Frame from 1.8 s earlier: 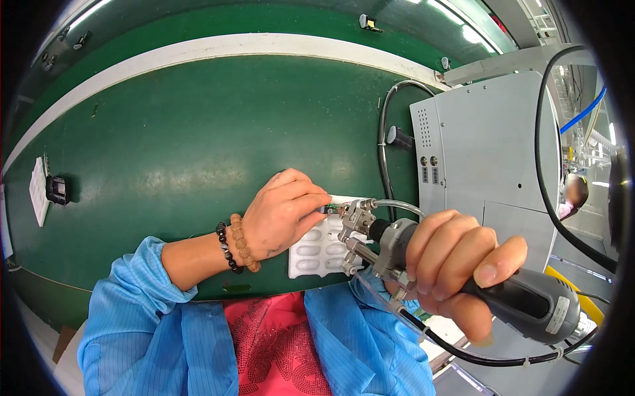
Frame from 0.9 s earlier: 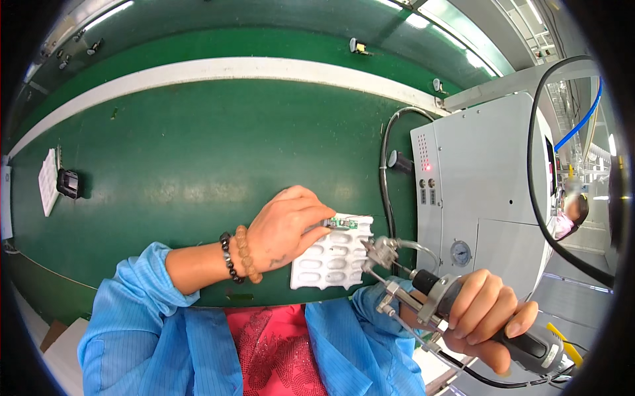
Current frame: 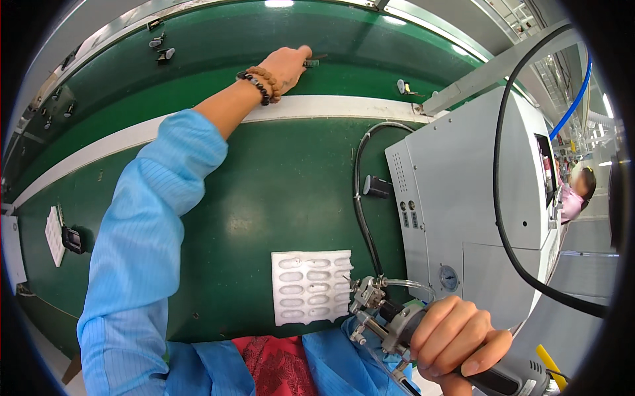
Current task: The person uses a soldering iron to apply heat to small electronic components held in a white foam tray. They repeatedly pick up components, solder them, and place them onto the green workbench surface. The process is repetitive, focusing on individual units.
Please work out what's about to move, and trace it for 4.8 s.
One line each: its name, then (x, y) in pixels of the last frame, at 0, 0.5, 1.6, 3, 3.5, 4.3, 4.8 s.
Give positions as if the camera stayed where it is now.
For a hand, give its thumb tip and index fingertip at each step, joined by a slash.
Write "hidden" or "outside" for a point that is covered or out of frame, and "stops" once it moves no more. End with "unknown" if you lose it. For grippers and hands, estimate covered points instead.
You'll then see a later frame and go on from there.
grey electric driver with metal feeder tip: (446, 345) (440, 355) (385, 328) (442, 362) (445, 334) (440, 357) (418, 341)
small black module with circuit board: (311, 63) (315, 260) (308, 264) (258, 84) (234, 37) stops
small black module with circuit board: (405, 88) (405, 88) (405, 88) (405, 88) (356, 80) (326, 277) (314, 270)
left hand: (306, 73)/(307, 60) (302, 261)/(312, 244) (305, 273)/(308, 255) (265, 91)/(255, 74) (352, 86)/(353, 75) (309, 268)/(319, 256) (307, 272)/(312, 255)
right hand: outside/(470, 362) outside/(468, 367) outside/(409, 332) outside/(463, 370) outside/(471, 363) outside/(465, 367) outside/(441, 353)

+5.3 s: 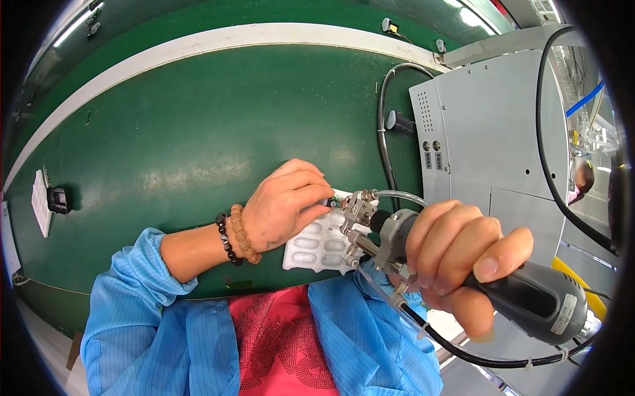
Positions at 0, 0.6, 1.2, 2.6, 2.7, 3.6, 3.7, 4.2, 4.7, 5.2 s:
grey electric driver with metal feeder tip: (461, 263) (473, 273) (481, 293) (494, 297) (493, 298) (475, 267) (473, 263) (464, 240) (484, 294) (491, 293)
small black module with circuit board: (333, 203) (335, 205) (352, 205) outside stops
small black module with circuit board: (390, 27) (390, 27) (390, 27) (405, 145) (399, 202) (347, 205) (344, 204) (337, 199) (341, 201) outside
left hand: (324, 213)/(330, 195) (325, 212)/(331, 194) (328, 206)/(330, 187) (345, 138)/(361, 121) (329, 185)/(348, 171) (328, 212)/(334, 193) (327, 212)/(334, 193) (327, 212)/(335, 194) (329, 208)/(331, 190) (320, 15)/outside
right hand: (468, 352)/(487, 272) (487, 356)/(510, 289) (487, 361)/(511, 307) (492, 361)/(514, 308) (494, 365)/(515, 310) (484, 345)/(503, 268) (483, 341)/(500, 264) (482, 319)/(487, 237) (506, 369)/(526, 319) (496, 364)/(513, 313)

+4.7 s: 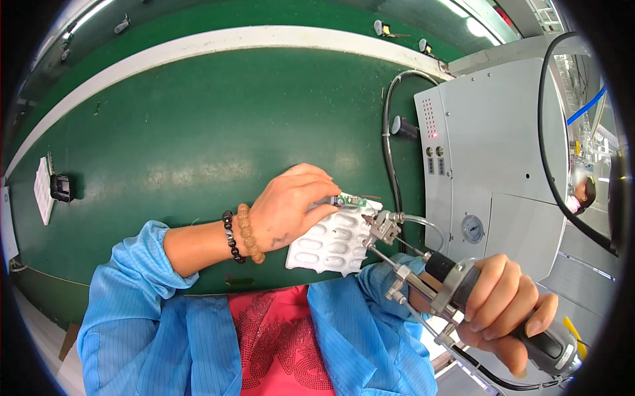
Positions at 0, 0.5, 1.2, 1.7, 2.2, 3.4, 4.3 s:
grey electric driver with metal feeder tip: (486, 302) (493, 301) (498, 289) (495, 305) (482, 282) (482, 277) (496, 285)
white foam tray: (332, 236) (336, 233) (336, 233) (336, 233) (332, 234) (334, 234) (344, 229)
small black module with circuit board: (345, 201) outside stops
small black module with circuit board: (382, 29) (382, 29) (397, 82) (355, 211) (354, 207) (349, 204) outside
small black module with circuit board: (426, 47) (426, 47) (426, 47) (426, 47) (426, 47) (426, 47) (364, 25)
left hand: (333, 211)/(336, 193) (334, 20)/(334, 2) (367, 87)/(376, 71) (330, 214)/(344, 194) (331, 213)/(343, 196) (330, 212)/(341, 195) (345, 26)/(352, 10)
right hand: (505, 380)/(528, 328) (496, 374)/(515, 321) (502, 352)/(515, 302) (498, 372)/(520, 315) (492, 359)/(512, 290) (491, 348)/(514, 282) (494, 355)/(513, 299)

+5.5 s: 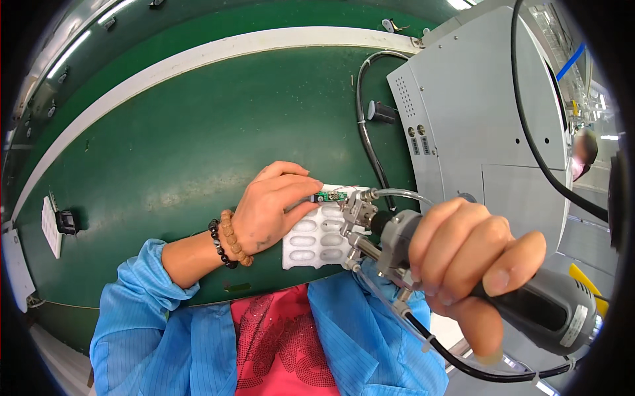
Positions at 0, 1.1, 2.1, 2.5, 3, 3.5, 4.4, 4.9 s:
grey electric driver with metal feeder tip: (464, 267) (435, 239) (490, 272) (499, 263) (482, 280) (480, 280) (445, 236) (433, 231)
small black module with circuit board: (328, 197) (311, 198) (101, 50) stops
small black module with circuit board: (390, 26) (390, 26) (390, 26) outside (323, 194) (338, 195) (322, 189) (322, 191)
left hand: (310, 208)/(317, 188) (315, 209)/(322, 189) (341, 35)/(342, 20) (351, 16)/(339, 10) (309, 200)/(311, 180) (324, 205)/(326, 187) (324, 205)/(329, 184) (325, 205)/(330, 185)
right hand: (470, 368)/(500, 283) (460, 342)/(481, 250) (497, 334)/(502, 288) (505, 354)/(521, 285) (489, 360)/(509, 293) (491, 366)/(513, 293) (467, 328)/(475, 237) (445, 319)/(461, 233)

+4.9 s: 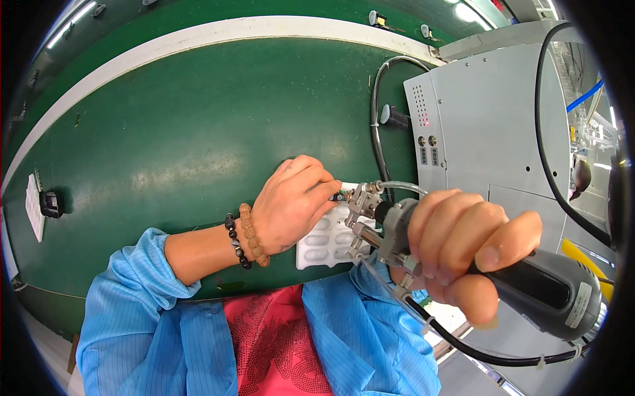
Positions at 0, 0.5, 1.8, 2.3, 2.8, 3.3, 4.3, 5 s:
grey electric driver with metal feeder tip: (466, 252) (503, 314) (521, 293) (505, 307) (491, 278) (471, 270) (488, 300) (502, 297)
small black module with circuit board: (340, 196) (345, 202) (83, 35) stops
small black module with circuit board: (377, 19) (377, 19) (377, 43) (372, 211) (356, 202) (335, 200) (331, 203) outside
left hand: (328, 206)/(337, 186) (324, 205)/(329, 186) (335, 52)/(340, 38) (322, 200)/(331, 187) (325, 204)/(330, 184) (322, 208)/(326, 190) (323, 205)/(325, 188) (331, 16)/outside
right hand: (473, 334)/(490, 256) (506, 370)/(524, 319) (506, 348)/(523, 299) (502, 369)/(522, 310) (491, 355)/(514, 277) (483, 349)/(503, 270) (504, 375)/(522, 323) (500, 370)/(518, 314)

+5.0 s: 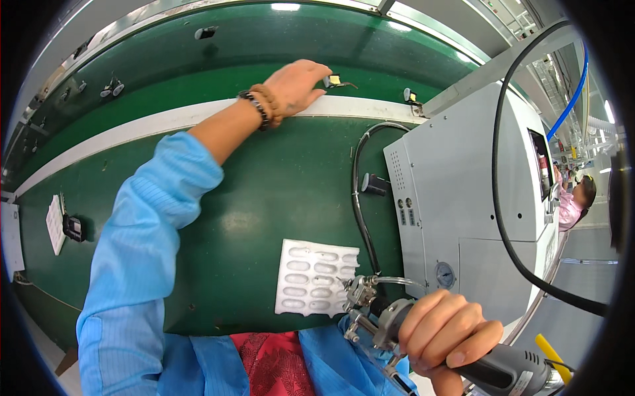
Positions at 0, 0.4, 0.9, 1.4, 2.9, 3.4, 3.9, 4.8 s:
grey electric driver with metal feeder tip: (443, 344) (454, 337) (439, 354) (410, 325) (432, 331) (442, 348) (449, 342) (448, 343)
white foam tray: (316, 278) (316, 278) (316, 278) (315, 284) (304, 282) (304, 286) (308, 280) (308, 280)
small black module with circuit board: (332, 81) (348, 89) (323, 258) (321, 256) (315, 256) (313, 258) (260, 180) (192, 64)
small black module with circuit board: (410, 96) (410, 96) (410, 96) (410, 96) (410, 96) (410, 96) (410, 96) (331, 126)
left hand: (319, 90)/(325, 71) (335, 99)/(336, 87) (307, 262)/(313, 249) (311, 265)/(313, 247) (311, 268)/(314, 250) (308, 262)/(310, 246) (250, 75)/(241, 58) (331, 130)/(334, 118)
right hand: outside/(460, 359) outside/(466, 352) outside/(463, 365) outside/(438, 333) outside/(467, 343) outside/(476, 363) outside/(477, 350) outside/(471, 354)

